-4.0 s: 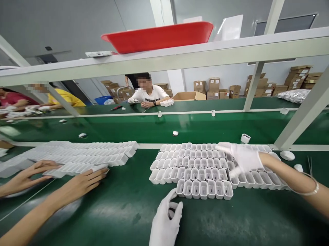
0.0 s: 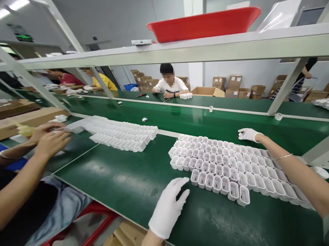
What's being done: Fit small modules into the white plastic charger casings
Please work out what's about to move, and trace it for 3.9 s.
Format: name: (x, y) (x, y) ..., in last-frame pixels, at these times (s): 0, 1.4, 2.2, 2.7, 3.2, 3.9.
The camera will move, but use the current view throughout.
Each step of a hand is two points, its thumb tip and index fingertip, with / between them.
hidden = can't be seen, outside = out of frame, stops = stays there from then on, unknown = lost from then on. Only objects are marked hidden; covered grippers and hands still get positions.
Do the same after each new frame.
white plastic charger casing: (195, 177) (221, 212) (220, 213) (221, 214) (221, 214) (218, 212)
small module with white cap: hidden (233, 205) (233, 209) (233, 210) (233, 211) (225, 208)
left hand: (185, 190)/(187, 181) (228, 222)/(220, 193) (228, 220)/(220, 197) (228, 221)/(221, 198) (225, 221)/(222, 199) (228, 216)/(215, 197)

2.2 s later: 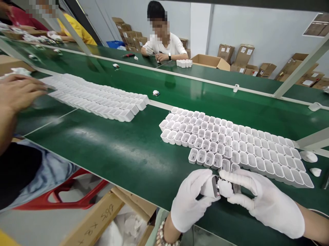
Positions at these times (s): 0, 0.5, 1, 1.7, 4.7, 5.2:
white plastic charger casing: (210, 187) (210, 188) (210, 188) (207, 187) (214, 201) (240, 152)
small module with white cap: (224, 187) (224, 188) (223, 187) (215, 183) (215, 205) hidden
right hand: (229, 192)/(218, 176) (227, 194)/(217, 179) (227, 192)/(216, 184) (213, 204)/(213, 174) (226, 212)/(215, 201) (240, 151)/(237, 146)

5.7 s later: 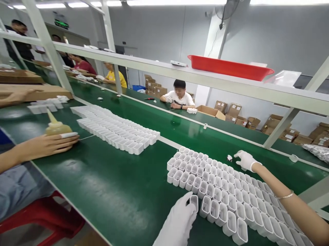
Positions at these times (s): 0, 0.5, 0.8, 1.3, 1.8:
white plastic charger casing: (193, 204) (191, 209) (193, 218) outside outside
small module with white cap: (229, 158) (236, 159) (239, 161) (234, 235) (233, 237)
left hand: (191, 209)/(198, 211) (188, 220)/(192, 217) (194, 227)/(192, 204) outside/(219, 227) outside/(218, 226)
right hand: (234, 160)/(235, 158) (232, 154)/(233, 155) (236, 164)/(233, 159) outside/(226, 229) outside/(226, 234)

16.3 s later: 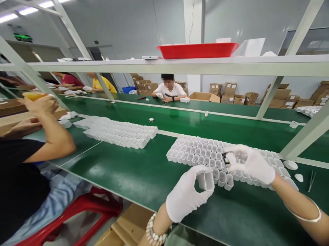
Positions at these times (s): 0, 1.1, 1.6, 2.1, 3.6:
white plastic charger casing: (206, 181) (216, 171) (218, 171) (216, 169) (222, 183)
small module with white cap: (229, 159) (227, 165) (229, 173) (223, 169) (223, 179)
left hand: (208, 187)/(210, 171) (221, 179)/(218, 160) (222, 178)/(221, 161) (221, 176)/(217, 159) (223, 178)/(221, 167)
right hand: (225, 166)/(223, 151) (226, 173)/(222, 162) (228, 180)/(235, 179) (225, 188)/(219, 158) (225, 191)/(219, 185)

